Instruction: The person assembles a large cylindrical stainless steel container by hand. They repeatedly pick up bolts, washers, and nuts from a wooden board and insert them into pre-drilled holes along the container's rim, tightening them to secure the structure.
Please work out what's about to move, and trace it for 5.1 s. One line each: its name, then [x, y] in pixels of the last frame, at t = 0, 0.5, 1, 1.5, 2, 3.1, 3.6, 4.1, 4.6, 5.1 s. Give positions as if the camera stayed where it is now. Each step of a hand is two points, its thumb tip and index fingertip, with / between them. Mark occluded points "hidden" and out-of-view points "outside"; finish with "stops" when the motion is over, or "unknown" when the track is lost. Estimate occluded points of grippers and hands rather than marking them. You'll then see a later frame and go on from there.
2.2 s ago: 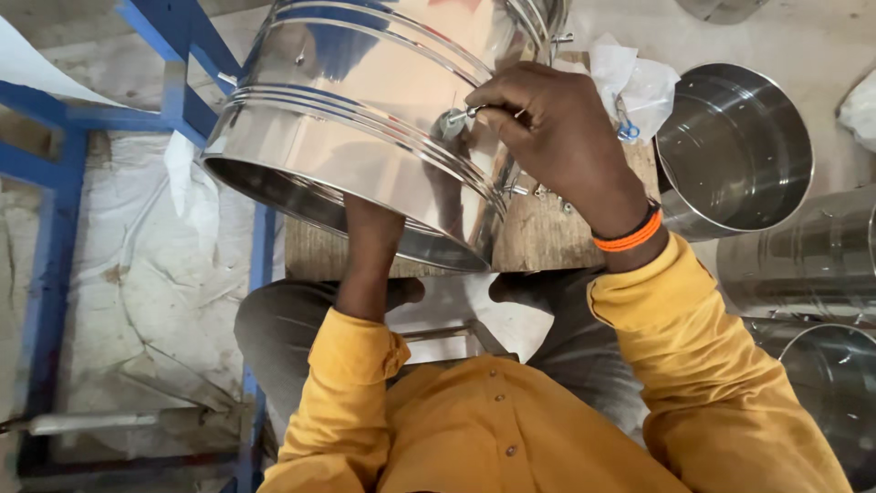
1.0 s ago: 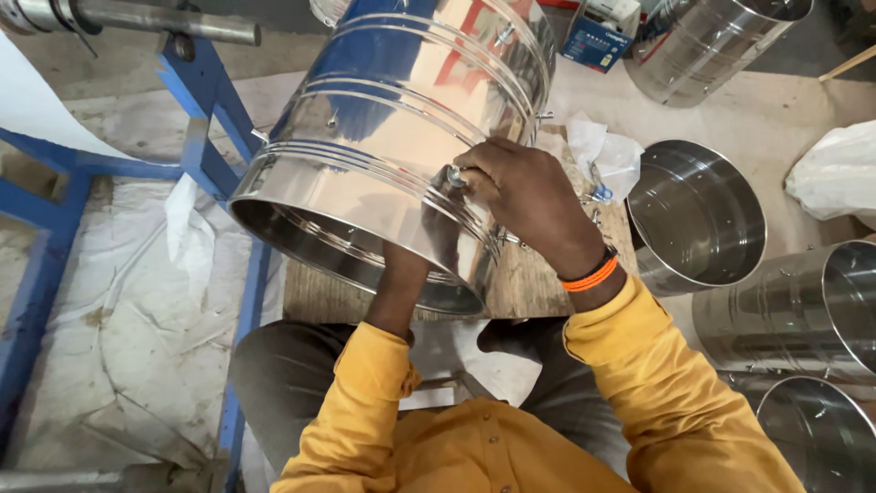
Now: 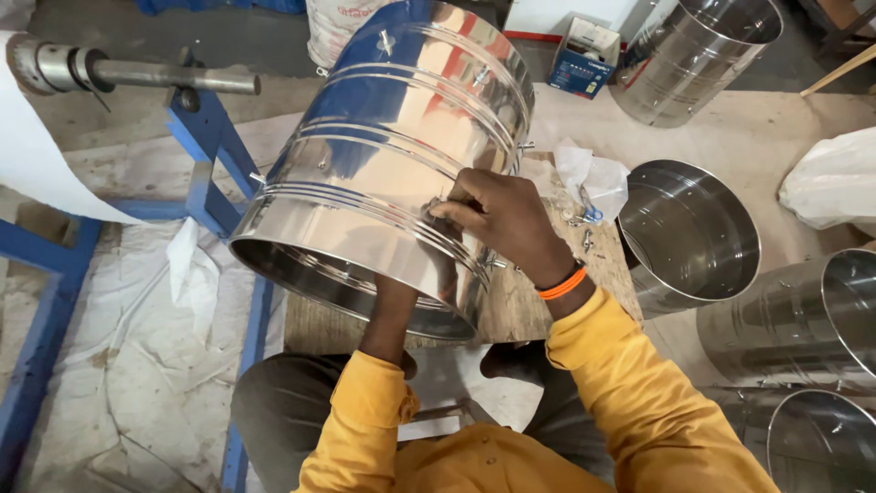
large ribbed stainless steel cylinder: [387, 175] [385, 178] [383, 172] [382, 178] [381, 185] [378, 182] [374, 181] stops
left hand: [422, 240]/[419, 222] [421, 241]/[416, 225] [426, 235]/[422, 219] [432, 238]/[432, 235] [425, 233]/[421, 227] [413, 239]/[409, 229] [414, 238]/[410, 230] [418, 225]/[416, 212] [427, 220]/[434, 209] [424, 217]/[436, 207]
right hand: [440, 213]/[450, 201] [434, 219]/[448, 197] [442, 211]/[443, 200] [449, 208]/[443, 198] [446, 210]/[445, 201] [444, 209]/[443, 197] [439, 211]/[438, 199] [437, 210]/[436, 198] [434, 205]/[454, 205] [464, 210]/[438, 198]

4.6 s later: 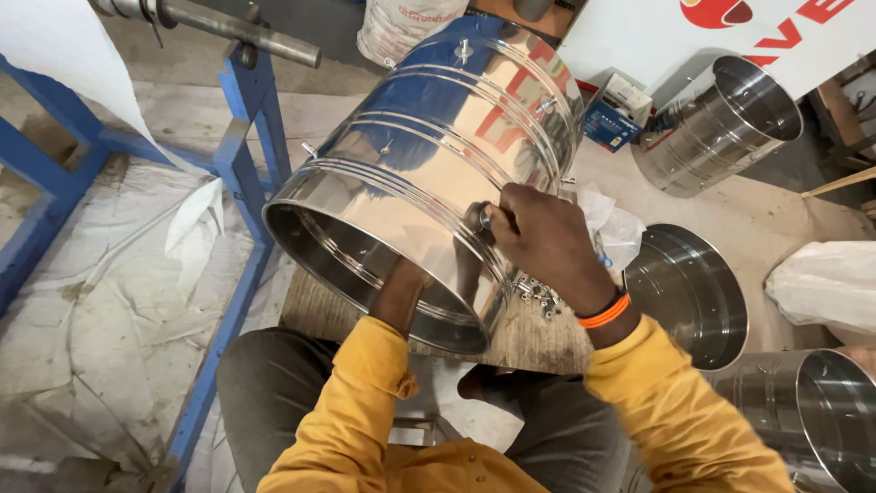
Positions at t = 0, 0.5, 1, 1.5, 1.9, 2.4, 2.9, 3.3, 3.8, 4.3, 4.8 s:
large ribbed stainless steel cylinder: [424, 183] [426, 179] [423, 180] [428, 180] [422, 180] [423, 185] [421, 176] [429, 174] [440, 193] [445, 172] [423, 170]
steel eye bolt with washer: [485, 215] [484, 217] [483, 214] [478, 219] [478, 214] [471, 225] [473, 215] [488, 210] [618, 276] stops
left hand: [463, 228]/[471, 219] [462, 224]/[474, 219] [467, 218]/[485, 216] [467, 221]/[480, 218] [475, 216]/[490, 216] [465, 226]/[482, 218] [470, 220]/[479, 210] [385, 205]/[413, 209] [340, 147]/[357, 146] [439, 232]/[450, 215] [437, 239]/[440, 194]
right hand: [492, 212]/[511, 216] [523, 223]/[501, 206] [488, 218]/[507, 225] [514, 230]/[488, 208] [485, 213]/[505, 219] [514, 232]/[485, 211] [490, 225]/[503, 211] [502, 227]/[513, 208] [495, 352]/[524, 300] [447, 344]/[446, 336] [460, 349]/[453, 339]

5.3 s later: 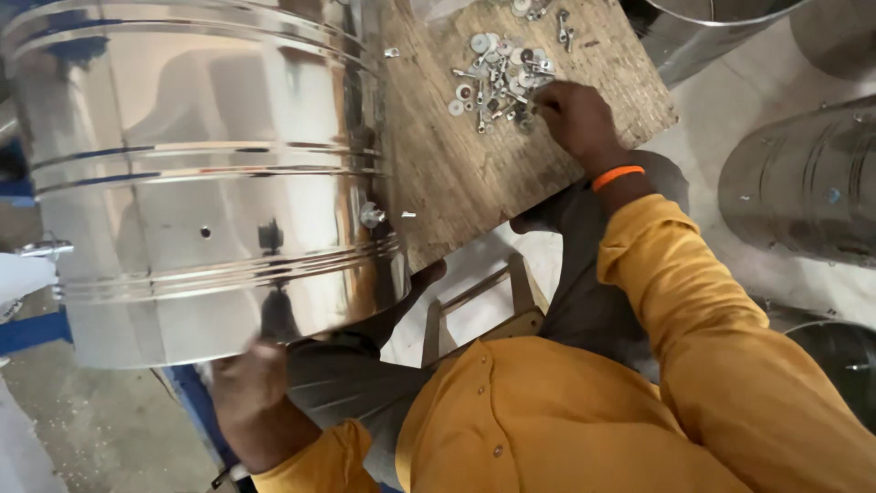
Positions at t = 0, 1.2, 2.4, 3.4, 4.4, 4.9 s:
large ribbed stainless steel cylinder: [212, 178] [224, 186] [260, 161] stops
steel eye bolt: hidden hidden [506, 212] [497, 221] [576, 146] [575, 138]
flat round metal washer: hidden hidden [476, 257] [489, 233] [582, 147] [581, 138]
left hand: [268, 332]/[277, 298] [414, 330]/[422, 326] [473, 257]/[475, 261] [480, 231]/[482, 231] [514, 144]/[503, 100] [538, 132]/[541, 92]
right hand: [541, 113]/[536, 103] [462, 112]/[460, 92] [501, 219]/[485, 207] [491, 226]/[493, 216] [595, 149]/[593, 142] [600, 137]/[596, 130]

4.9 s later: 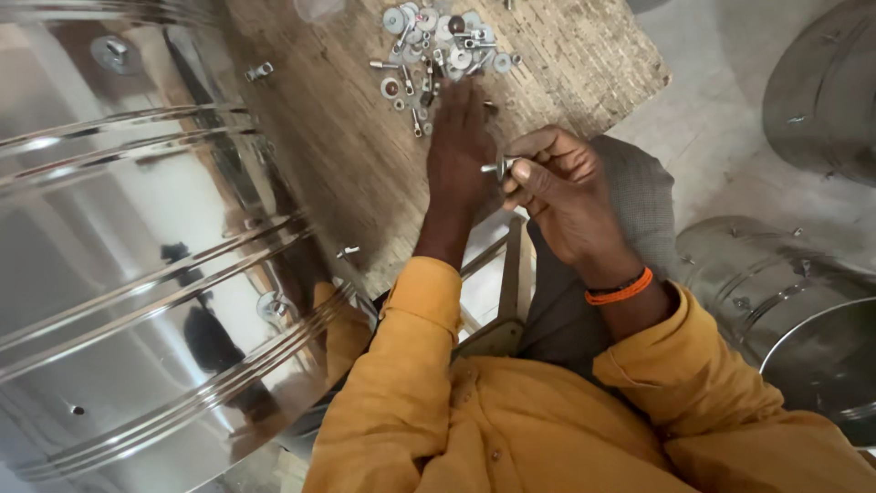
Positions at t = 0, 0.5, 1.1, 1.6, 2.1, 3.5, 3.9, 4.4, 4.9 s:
large ribbed stainless steel cylinder: [151, 253] [151, 253] [151, 253] [151, 253] [151, 253] [123, 254] [113, 259] stops
steel eye bolt: [494, 167] [516, 153] [513, 154] [512, 150] [492, 142] outside [376, 74] [511, 81] [536, 67]
flat round metal washer: [501, 167] [524, 152] [520, 154] [519, 150] [497, 142] outside [376, 74] [511, 81] [539, 66]
left hand: [478, 132]/[471, 85] [407, 117]/[407, 86] [419, 94]/[412, 67] [452, 129]/[440, 111] [475, 189]/[475, 170] [168, 315]/[148, 301] [403, 369]/[410, 354] [433, 155]/[424, 140] [407, 90]/[402, 63]
right hand: [523, 163]/[518, 153] [543, 150]/[538, 140] [539, 153]/[534, 143] [537, 149]/[534, 140] [517, 146]/[512, 136] outside [404, 97]/[385, 75] [532, 81]/[524, 71] [559, 75]/[553, 56]

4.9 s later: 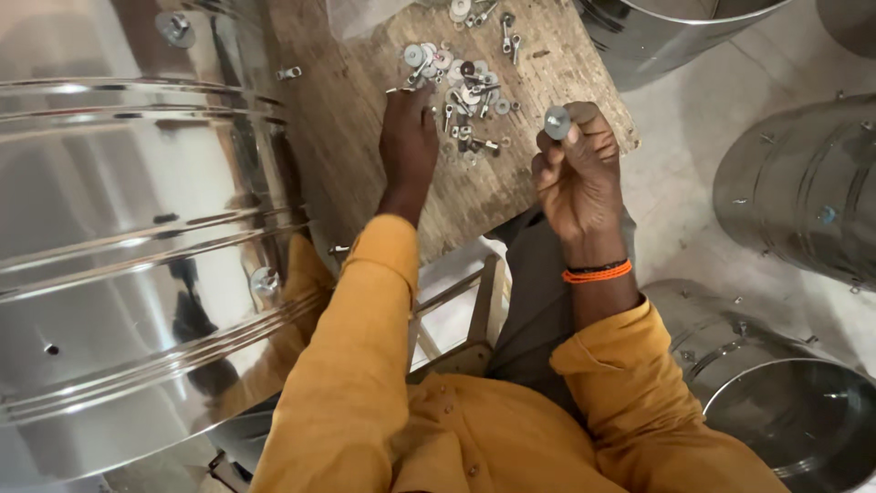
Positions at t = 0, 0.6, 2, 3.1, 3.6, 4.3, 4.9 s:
large ribbed stainless steel cylinder: [144, 226] [144, 226] [132, 218] [103, 233] [115, 218] [130, 229] [116, 234]
steel eye bolt: [554, 122] [551, 126] [20, 392] outside outside [23, 418] [20, 430]
flat round metal washer: [557, 122] [554, 126] [24, 389] outside outside [22, 421] hidden
left hand: [429, 113]/[429, 89] [438, 94]/[434, 91] [180, 323]/[171, 317] [217, 265]/[215, 248] [215, 257]/[216, 226] [227, 271]/[206, 251] [224, 290]/[209, 279]
right hand: [572, 132]/[569, 116] [569, 131]/[563, 120] [39, 387]/[10, 377] outside [3, 455]/outside [44, 444]/[20, 408] [21, 434]/[24, 421]

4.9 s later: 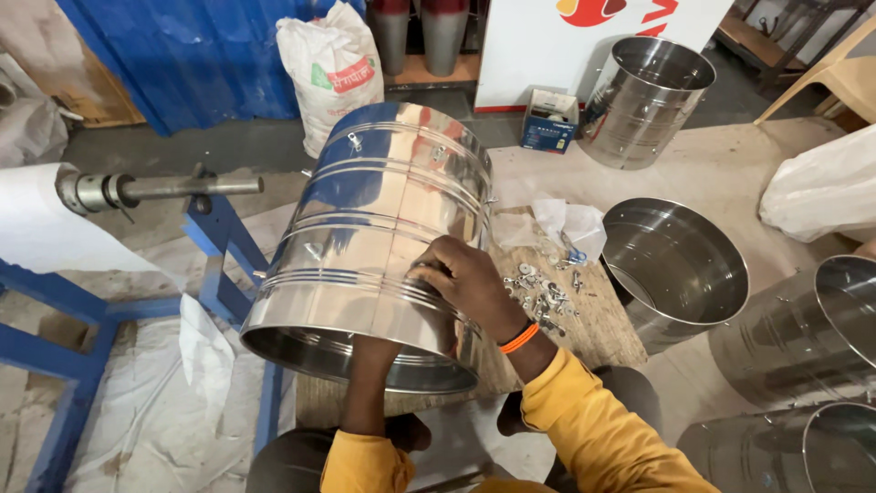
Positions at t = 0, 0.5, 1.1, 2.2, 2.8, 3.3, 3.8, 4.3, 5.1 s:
large ribbed stainless steel cylinder: [372, 249] [387, 231] [393, 230] [357, 257] [354, 275] [356, 278] [330, 265] [338, 257] [342, 274]
steel eye bolt: [418, 268] hidden hidden hidden [404, 280] [395, 269] [393, 262] [392, 255] [387, 267]
left hand: [402, 309]/[396, 299] [379, 309]/[371, 297] [382, 307]/[376, 291] [400, 291]/[392, 276] [403, 272]/[398, 254] [405, 270]/[406, 255] [402, 263]/[405, 251] [394, 272]/[399, 263] [397, 273]/[403, 266]
right hand: [416, 270]/[425, 264] [426, 262]/[429, 254] [428, 262]/[436, 254] [406, 260]/[418, 259] [415, 283]/[410, 265] [403, 269]/[415, 257] [387, 255]/[395, 243] [391, 263]/[396, 251] [392, 264]/[398, 259]

